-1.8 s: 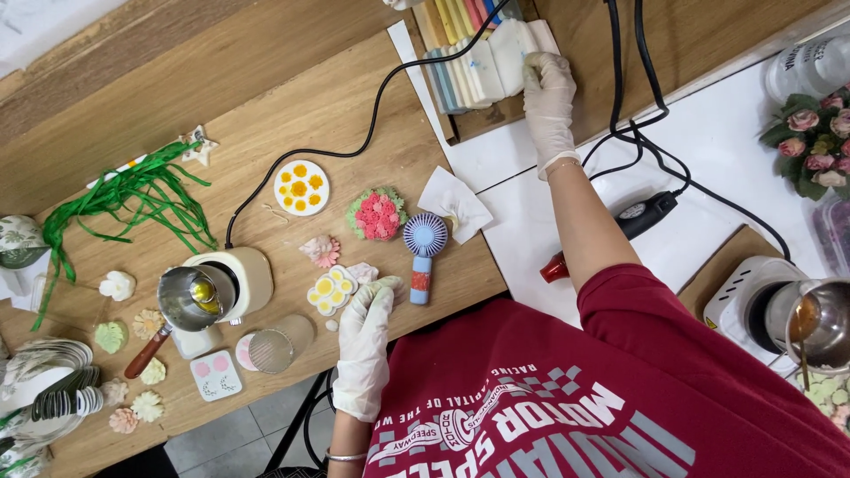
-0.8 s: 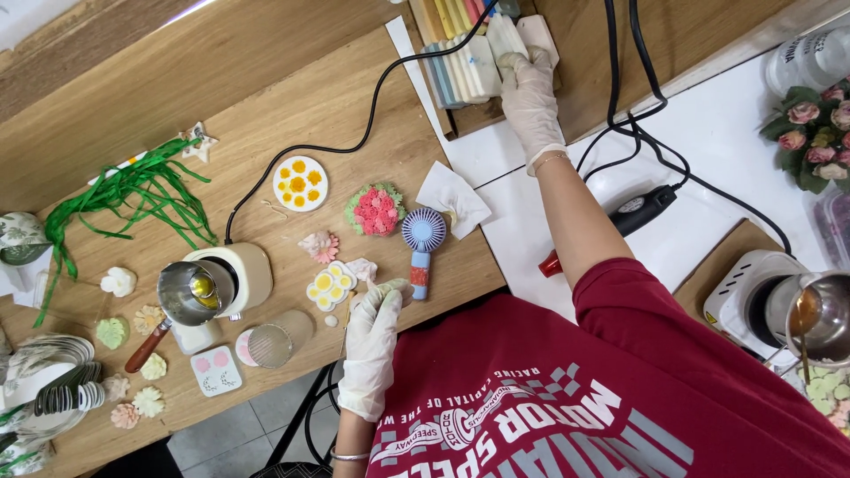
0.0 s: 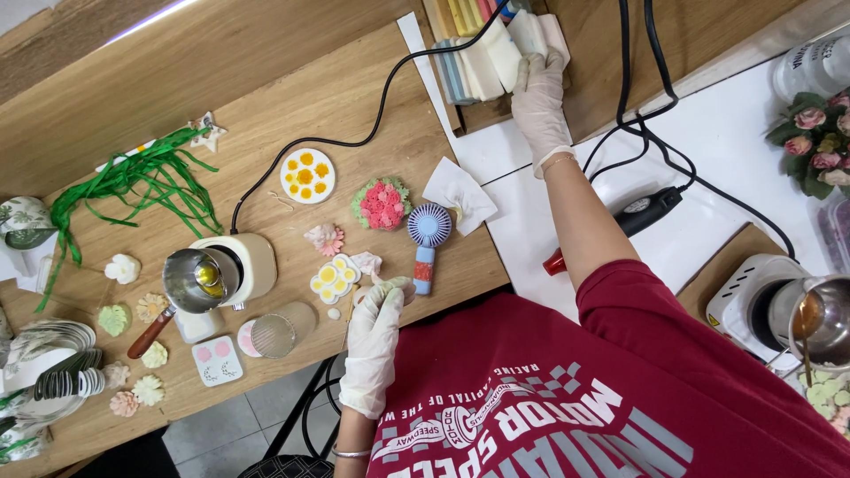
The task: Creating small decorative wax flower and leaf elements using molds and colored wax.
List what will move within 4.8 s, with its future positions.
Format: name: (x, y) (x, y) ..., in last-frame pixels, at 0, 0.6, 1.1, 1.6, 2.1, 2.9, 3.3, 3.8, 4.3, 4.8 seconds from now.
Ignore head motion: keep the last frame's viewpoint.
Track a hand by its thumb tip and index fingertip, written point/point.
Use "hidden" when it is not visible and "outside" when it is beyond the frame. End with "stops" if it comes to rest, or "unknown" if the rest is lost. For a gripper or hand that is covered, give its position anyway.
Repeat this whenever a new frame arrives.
white rectangular wax tablet: hidden (504, 47) (507, 52) (518, 145) (487, 238) (435, 340) (393, 337) (463, 257) (422, 248) (429, 246)
left hand: (397, 295)/(408, 284) (404, 294)/(414, 283) (409, 298)/(418, 286) (425, 267)/(444, 252) (444, 294)/(463, 268) (367, 358)/(363, 340) (266, 373)/(280, 369) (150, 399)/(164, 393) (159, 439)/(169, 429) (138, 414)/(151, 404)
right hand: (523, 61)/(525, 57) (502, 73)/(513, 69) (506, 77)/(511, 62) (547, 178)/(556, 160) (525, 279)/(542, 226) (373, 393)/(372, 372) (327, 391)/(327, 368) (413, 307)/(420, 279) (390, 298)/(386, 277) (384, 286)/(387, 277)

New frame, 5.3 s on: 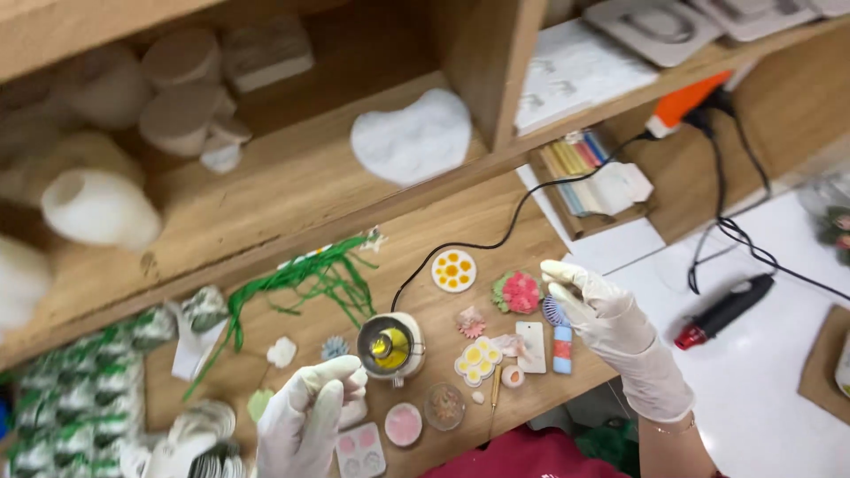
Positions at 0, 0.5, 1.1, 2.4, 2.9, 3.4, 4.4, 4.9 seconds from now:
gray square mold with round cavity: hidden hidden hidden (671, 195) (507, 355) (476, 309) (458, 307) (458, 307)
pale pink wax flower: (470, 320) (470, 320) (470, 320) (470, 320) (470, 320) (472, 307) (475, 281) (481, 276)
left hand: (334, 386)/(348, 367) (652, 153)/(633, 113) (714, 83)/(696, 10) (603, 249)/(594, 225) (494, 371)/(496, 359) (367, 415)/(368, 400) (381, 436)/(381, 420) (369, 382)/(320, 363)
right hand: (552, 299)/(547, 275) (766, 77)/(760, 51) outside (656, 229)/(663, 225) (543, 325)/(528, 293) (488, 302)/(483, 285) (472, 287)/(474, 286) (474, 277)/(475, 260)

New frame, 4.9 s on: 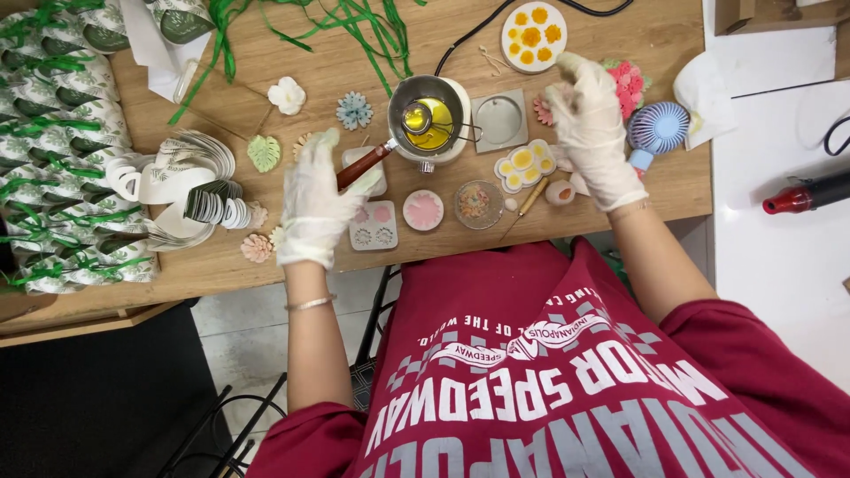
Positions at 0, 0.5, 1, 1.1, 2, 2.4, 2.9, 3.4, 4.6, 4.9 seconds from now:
small steel pot with wooden handle: (426, 117) (442, 102) (508, 96) (513, 95) (506, 76) (506, 70) (513, 79) (521, 79) (515, 80) (510, 72)
small metal spoon with wire handle: (417, 118) (431, 107) (497, 87) (504, 83) (536, 78) (540, 81) (553, 94) (558, 100) (544, 88) (551, 91)
left hand: (376, 168)/(326, 125) (415, 144)/(405, 173) (479, 137)/(459, 161) (488, 135)/(461, 147) (484, 114)/(467, 104) (473, 99)/(473, 98) (467, 111)/(467, 113) (474, 113)/(472, 118) (474, 116)/(462, 110) (472, 108)/(464, 104)
right hand: (549, 92)/(563, 66) (481, 122)/(486, 103) (526, 85)/(522, 73) (540, 79)/(535, 65) (556, 97)/(555, 75) (556, 108)/(559, 81) (555, 130)/(564, 102) (561, 142)/(565, 113) (578, 131)/(567, 98) (597, 137)/(597, 113)

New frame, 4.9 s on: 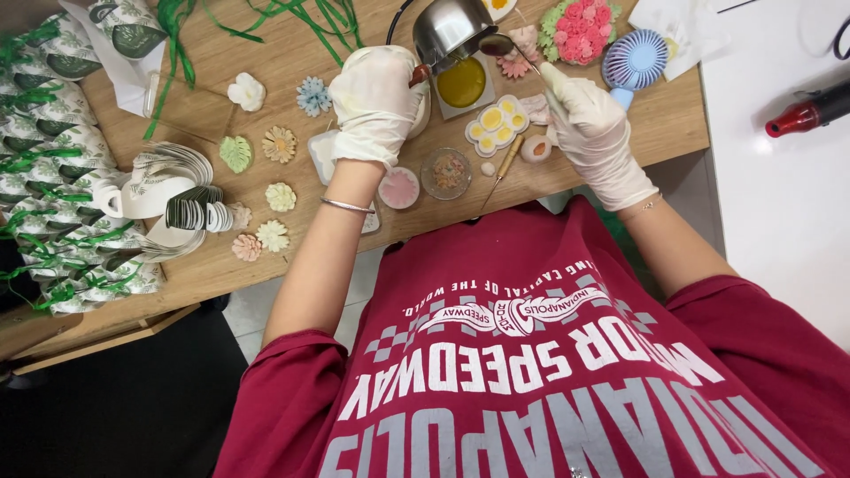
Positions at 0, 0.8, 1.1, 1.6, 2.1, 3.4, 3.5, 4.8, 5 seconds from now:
small steel pot with wooden handle: (453, 32) (454, 41) (453, 41) (454, 36) (456, 34) (454, 39) (455, 36) (465, 35) (471, 31)
small metal spoon with wire handle: (497, 45) (548, 84) (533, 82) (533, 82) hidden (524, 76) (527, 76) (509, 27) (503, 44)
left hand: (419, 78)/(408, 75) (426, 88)/(406, 90) (429, 88)/(405, 94) (428, 95)/(408, 93) (415, 84)/(409, 87) (431, 102)/(410, 99) (430, 101)/(412, 94) (441, 95)/(421, 91) (445, 98)/(425, 92)
right hand: (553, 88)/(547, 61) (595, 116)/(594, 106) (565, 94)/(581, 64) (474, 72)/(467, 66) (512, 87)/(518, 81) (549, 105)/(564, 97) (552, 102)/(566, 95) (521, 54)/(524, 33) (508, 49)/(518, 42)

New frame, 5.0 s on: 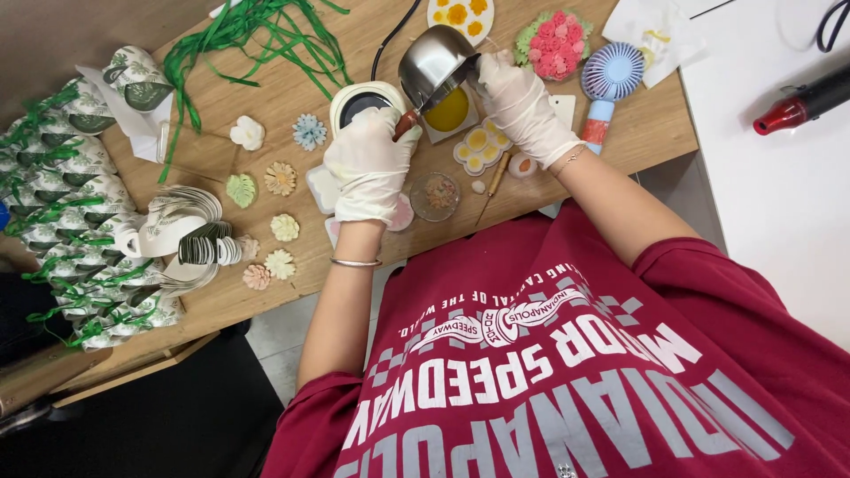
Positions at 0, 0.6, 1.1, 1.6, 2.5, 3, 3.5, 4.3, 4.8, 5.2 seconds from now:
small steel pot with wooden handle: (438, 66) (442, 71) (438, 70) (433, 65) (427, 77) (458, 68) (448, 116) (424, 68) (416, 59) (394, 50)
small metal spoon with wire handle: (471, 74) (472, 86) (464, 88) (473, 90) (528, 101) stops
stained white paper tissue: (652, 37) (652, 37) (652, 37) (652, 37) (642, 19) (439, 56) (450, 90) (466, 114) (490, 159) (424, 152)
left hand: (419, 131)/(399, 126) (423, 135)/(402, 128) (421, 135)/(404, 130) (419, 125)/(400, 129) (415, 149)/(417, 156) (459, 152)/(449, 159) (429, 176)/(412, 187) (408, 151)/(395, 154) (429, 151)/(411, 167) (433, 145)/(405, 158)
right hand: (479, 75)/(488, 69) (491, 98)/(488, 83) (472, 104)/(482, 101) (499, 114)/(510, 104) (666, 11)/outside (435, 77)/(430, 59) (496, 111)/(450, 89) (496, 94)/(478, 98) (510, 115)/(498, 109) (435, 176)/(426, 145)

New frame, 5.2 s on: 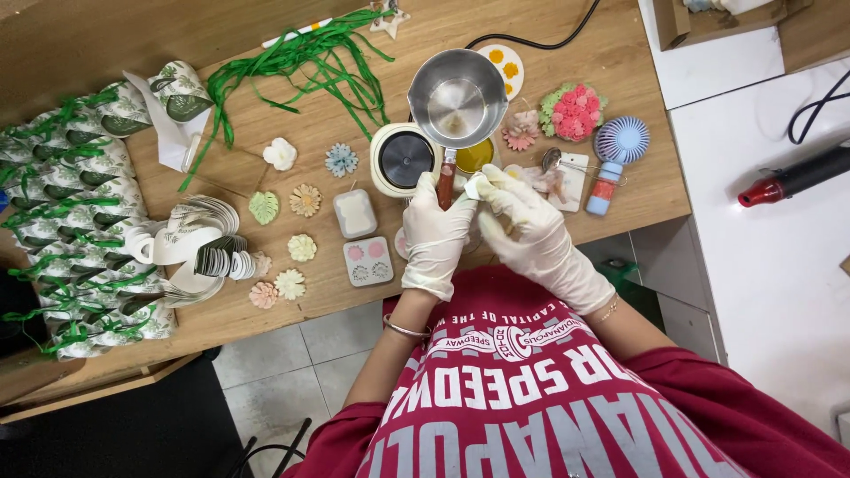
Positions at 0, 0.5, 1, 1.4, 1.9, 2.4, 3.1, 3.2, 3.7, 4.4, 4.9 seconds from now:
small steel pot with wooden handle: (458, 98) (499, 127) (481, 137) (478, 152) (480, 145) (469, 143) (477, 153) (476, 154) (486, 137) (484, 146) (487, 155)
stained white paper tissue: (478, 189) (506, 120) (485, 129) (471, 169) (470, 164) (462, 160) (476, 164) (473, 168) (477, 179) (484, 195) (509, 185)
left hand: (483, 183)/(454, 193) (487, 193)/(465, 202) (463, 196)/(441, 204) (463, 202)/(438, 210) (464, 205)/(442, 210) (455, 201)/(433, 192) (452, 209)/(434, 197) (451, 211)/(437, 200) (463, 199)/(447, 191) (468, 201)/(448, 203) (457, 208)/(440, 202)
right hand: (485, 211)/(484, 183) (515, 122)/(510, 107) (506, 163)/(490, 134) (486, 199)/(467, 176) (471, 193)/(468, 171) (486, 210)/(458, 160) (485, 214)/(460, 175) (476, 222)/(445, 174) (481, 206)/(469, 173) (480, 213)/(466, 178) (523, 192)/(500, 179)

